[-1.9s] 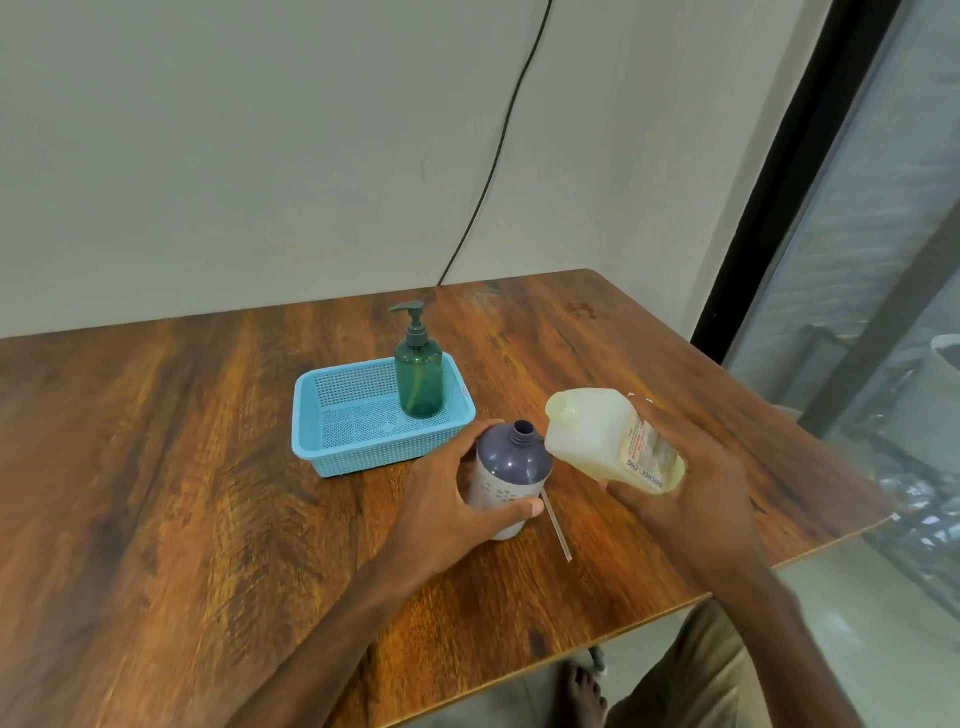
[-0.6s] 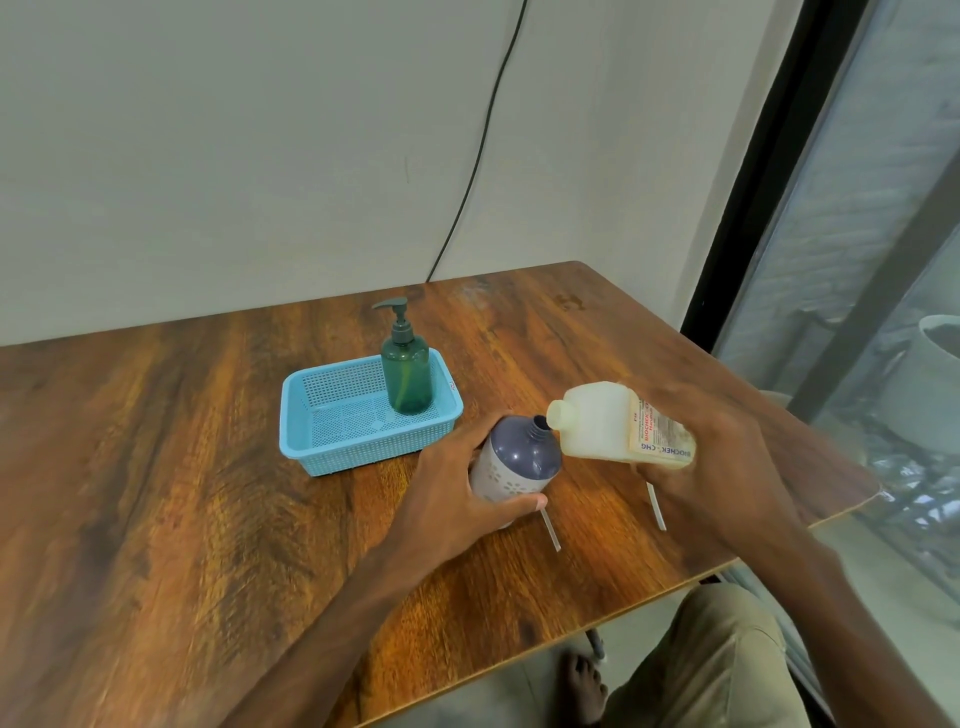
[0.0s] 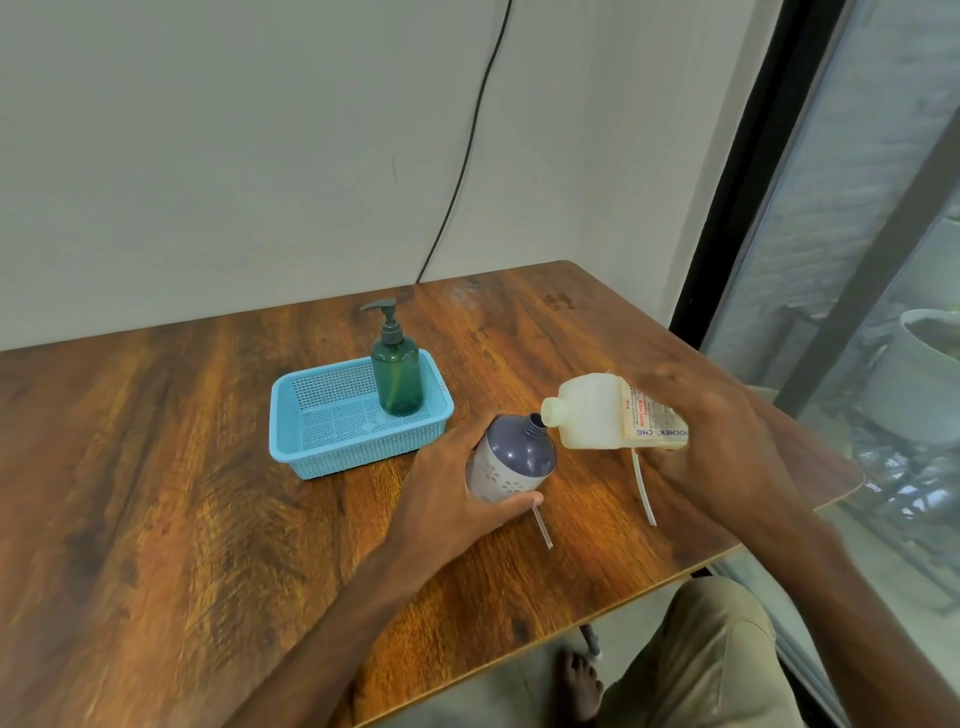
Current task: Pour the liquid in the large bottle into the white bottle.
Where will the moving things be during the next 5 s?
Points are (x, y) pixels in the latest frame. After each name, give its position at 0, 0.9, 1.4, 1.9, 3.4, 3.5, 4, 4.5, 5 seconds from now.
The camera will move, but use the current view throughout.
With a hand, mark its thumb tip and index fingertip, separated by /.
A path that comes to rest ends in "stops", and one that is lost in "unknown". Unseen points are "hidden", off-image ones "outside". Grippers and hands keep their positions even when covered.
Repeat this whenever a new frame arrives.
large translucent rectangular bottle: (619, 413) (618, 401) (616, 398) (615, 397) stops
left hand: (549, 497)/(508, 413) (552, 494)/(517, 416) (552, 497)/(515, 416) (552, 498)/(519, 418) (554, 504)/(528, 418) (554, 503)/(526, 419) (550, 500)/(518, 414) stops
right hand: (639, 453)/(626, 373) (644, 420)/(618, 352) (648, 414)/(618, 348) (638, 419)/(612, 344) (650, 410)/(612, 340) (651, 410)/(610, 340) (638, 416)/(608, 340) stops

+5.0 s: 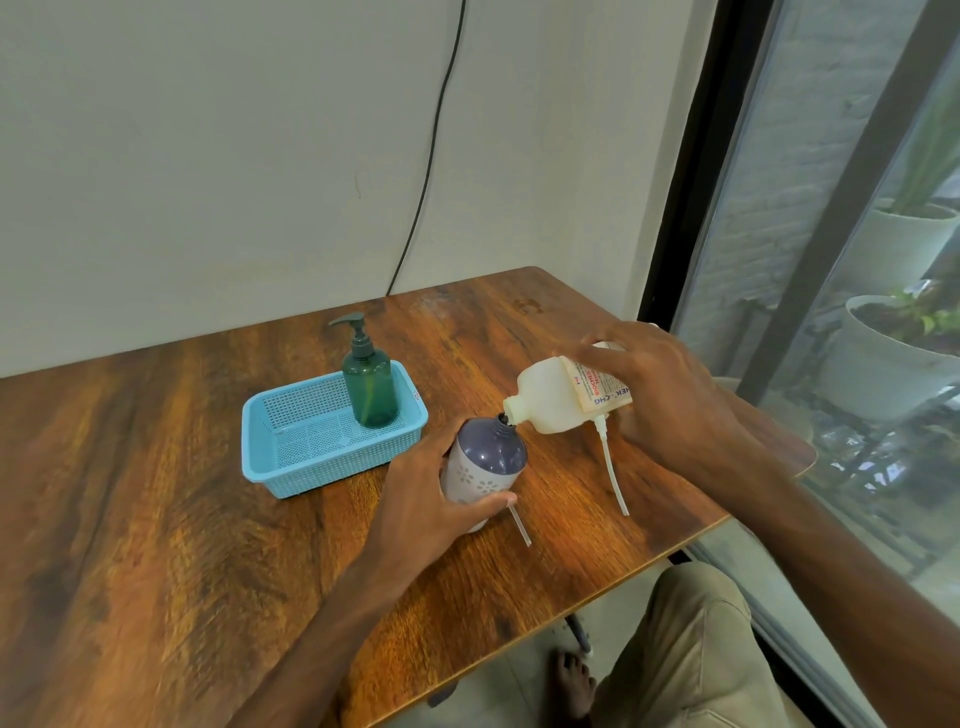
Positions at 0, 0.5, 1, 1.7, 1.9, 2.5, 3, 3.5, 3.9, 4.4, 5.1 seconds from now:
large translucent rectangular bottle: (576, 389) (575, 388) (575, 386) (574, 384) (574, 385) (573, 383) (571, 382) (571, 381) (570, 379) (567, 375) (563, 372)
right hand: (601, 408)/(564, 339) (600, 407)/(562, 337) (599, 406)/(561, 335) (593, 401)/(555, 333) (592, 401)/(553, 331) (590, 400)/(553, 331) (586, 402)/(552, 333) (605, 386)/(555, 337) (602, 383)/(552, 336) (598, 384)/(550, 335) (594, 388)/(543, 338)

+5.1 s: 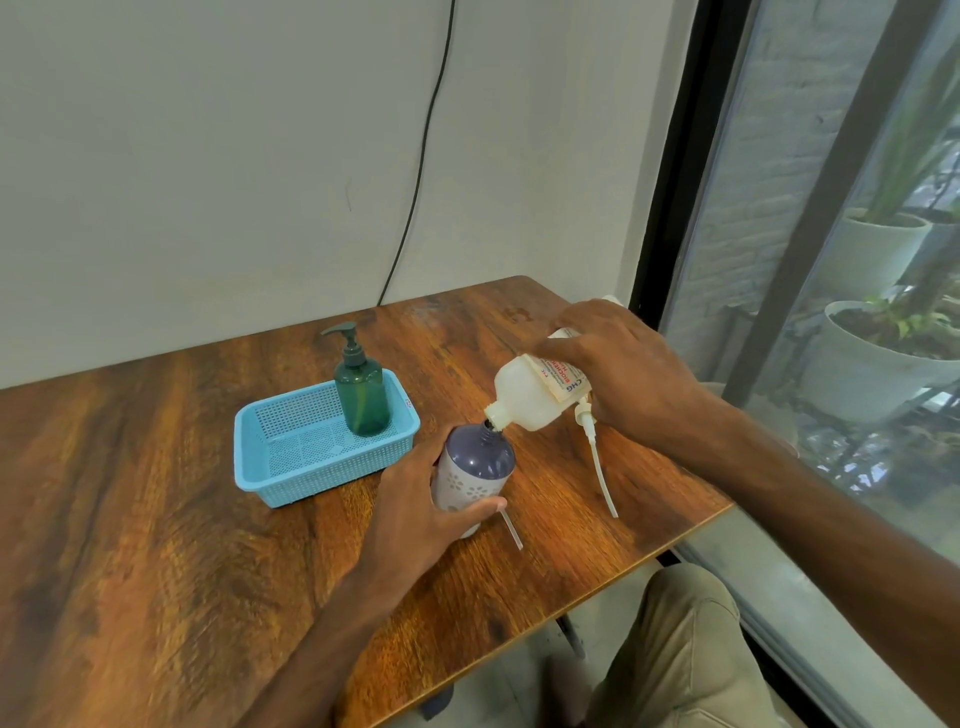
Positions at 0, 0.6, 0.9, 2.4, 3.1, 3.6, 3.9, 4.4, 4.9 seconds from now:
purple bottle with white patterned label: (473, 473) (471, 472) (469, 474) (450, 481) stops
large translucent rectangular bottle: (550, 377) (546, 372) (540, 368) (496, 355) (469, 351) (458, 348) (455, 346) stops
left hand: (517, 504)/(484, 425) (516, 506)/(483, 425) (514, 506)/(478, 423) (495, 508)/(451, 429) (484, 512)/(442, 433) (483, 513)/(440, 440) (481, 511)/(436, 444) (479, 513)/(436, 441) (479, 513)/(430, 433)
right hand: (580, 392)/(531, 344) (572, 395)/(516, 339) (557, 383)/(497, 323) (514, 372)/(444, 330) (462, 343)/(427, 329) (443, 337)/(420, 331) (455, 344)/(424, 330) (459, 351)/(425, 338) (462, 361)/(421, 336)

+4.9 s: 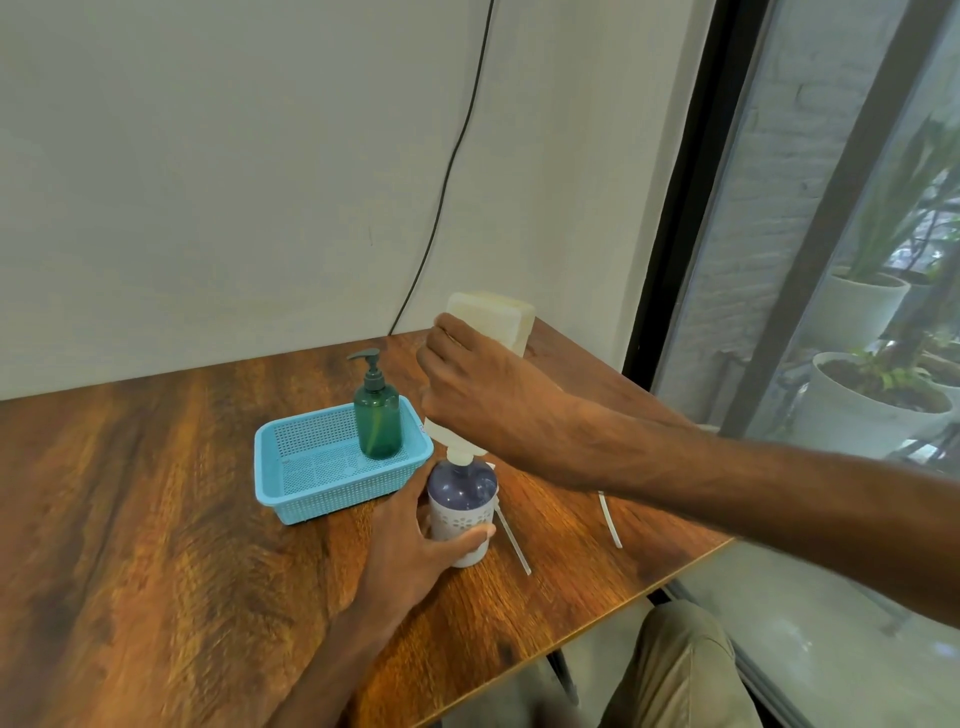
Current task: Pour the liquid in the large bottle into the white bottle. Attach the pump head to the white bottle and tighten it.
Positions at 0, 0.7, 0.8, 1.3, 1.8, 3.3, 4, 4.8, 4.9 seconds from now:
purple bottle with white patterned label: (462, 507) (463, 505) (464, 504) (465, 502) (460, 506) (442, 516) (443, 516) stops
large translucent rectangular bottle: (475, 378) (546, 453) (552, 451) (551, 440) stops
small white pump head with straight tube: (504, 522) (504, 522) (504, 522) (504, 522) (495, 485) (437, 445) (443, 449) stops
left hand: (492, 537)/(447, 457) (501, 529)/(461, 455) (500, 532)/(456, 457) (498, 536)/(459, 462) (495, 532)/(457, 455) (469, 534)/(430, 463) (441, 509)/(394, 433) (477, 472)/(459, 420) (477, 459)/(440, 423)
right hand: (486, 389)/(450, 364) (552, 491)/(548, 412) (546, 484)/(569, 415) (532, 472)/(584, 420) (477, 493)/(475, 467) (434, 471)/(436, 424) (418, 512)/(443, 441) (432, 513)/(440, 453) (429, 513)/(442, 456)

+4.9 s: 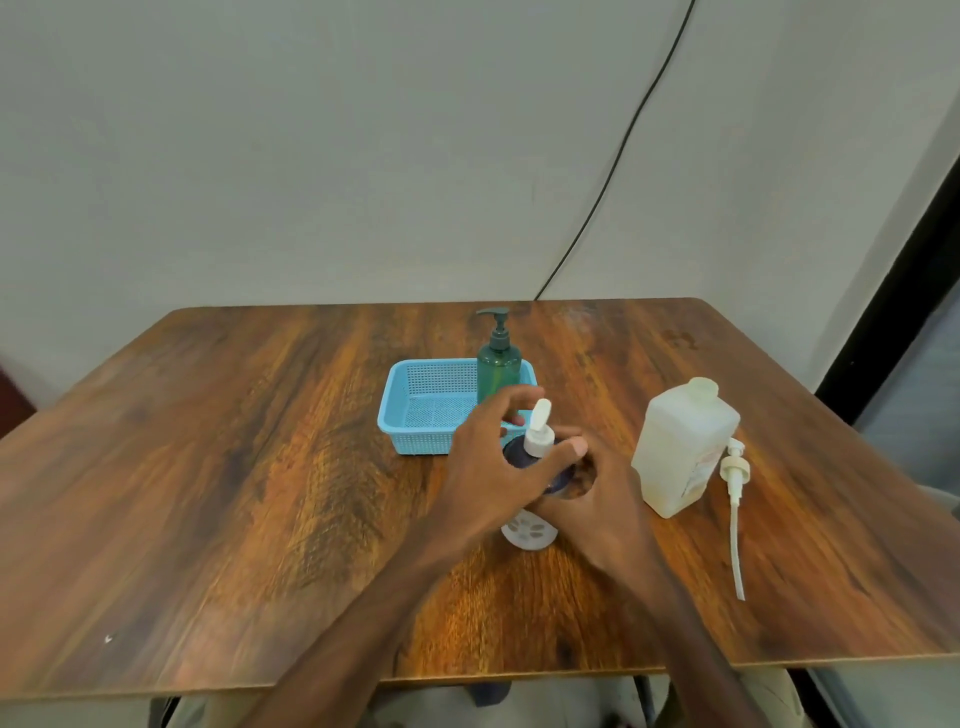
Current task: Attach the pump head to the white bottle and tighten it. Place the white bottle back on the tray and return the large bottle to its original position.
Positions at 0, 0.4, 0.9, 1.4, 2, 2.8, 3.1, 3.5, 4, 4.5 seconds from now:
purple bottle with white patterned label: (534, 497) (535, 497) (533, 500) (533, 499) (529, 498) (498, 455) (424, 344) (429, 376) stops
small white pump head with straight tube: (540, 428) (541, 426) (542, 423) (544, 419) (543, 422) (500, 381) (420, 267) (417, 317) (436, 322) (432, 319)
left hand: (577, 443)/(547, 395) (552, 455)/(541, 413) (560, 447)/(552, 422) (554, 444)/(551, 435) (548, 459)/(562, 431) (524, 474)/(494, 414) (446, 354)/(421, 308) (440, 381)/(424, 343) (444, 389)/(428, 348) (649, 438)/(621, 364)
right hand: (513, 483)/(543, 430) (511, 488)/(544, 429) (513, 488)/(546, 427) (507, 487)/(539, 428) (505, 514)/(536, 434) (524, 511)/(531, 448) (492, 425)/(499, 392) (488, 416)/(489, 394) (497, 425)/(496, 400) (717, 374)/(690, 395)

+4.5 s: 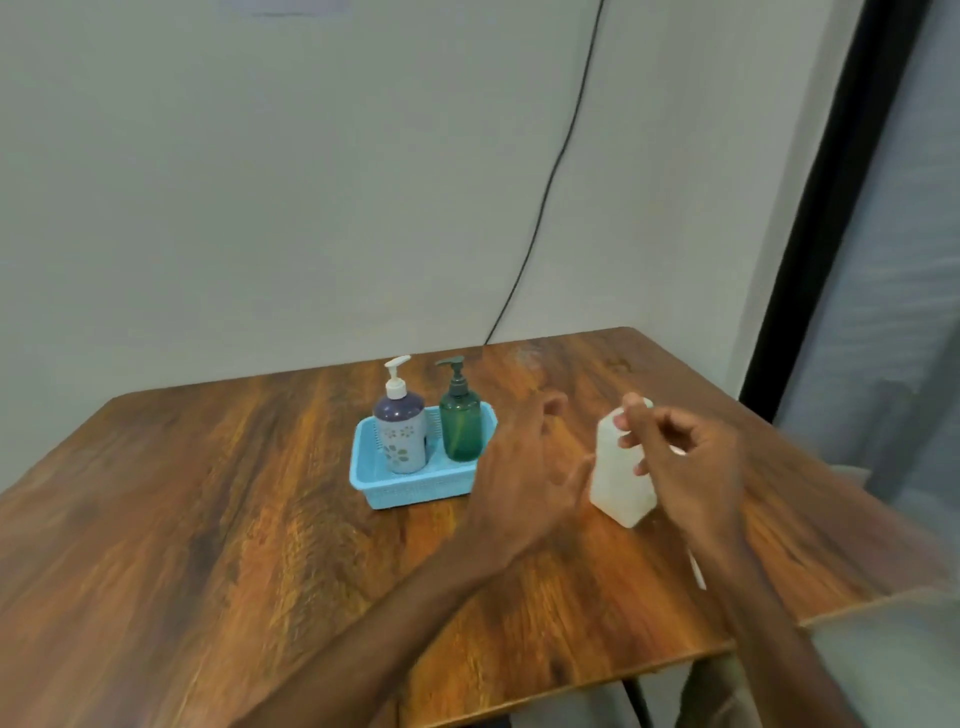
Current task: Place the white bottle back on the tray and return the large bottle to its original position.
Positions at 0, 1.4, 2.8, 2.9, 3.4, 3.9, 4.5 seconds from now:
large translucent rectangular bottle: (622, 468) (549, 473) stops
white pump head with long curved tube: (698, 572) (588, 317) (556, 367) (554, 372) (553, 394) stops
left hand: (600, 455)/(566, 394) (567, 465)/(542, 403) (569, 465)/(542, 408) (568, 465)/(545, 410) (568, 465)/(545, 413) (575, 464)/(561, 403) (583, 407)/(564, 399)
right hand: (643, 393)/(626, 413) (591, 299)/(597, 271) (556, 381)/(561, 356) (554, 387)/(558, 363) (548, 410)/(551, 389) (535, 422)/(557, 391) (533, 455)/(557, 419)

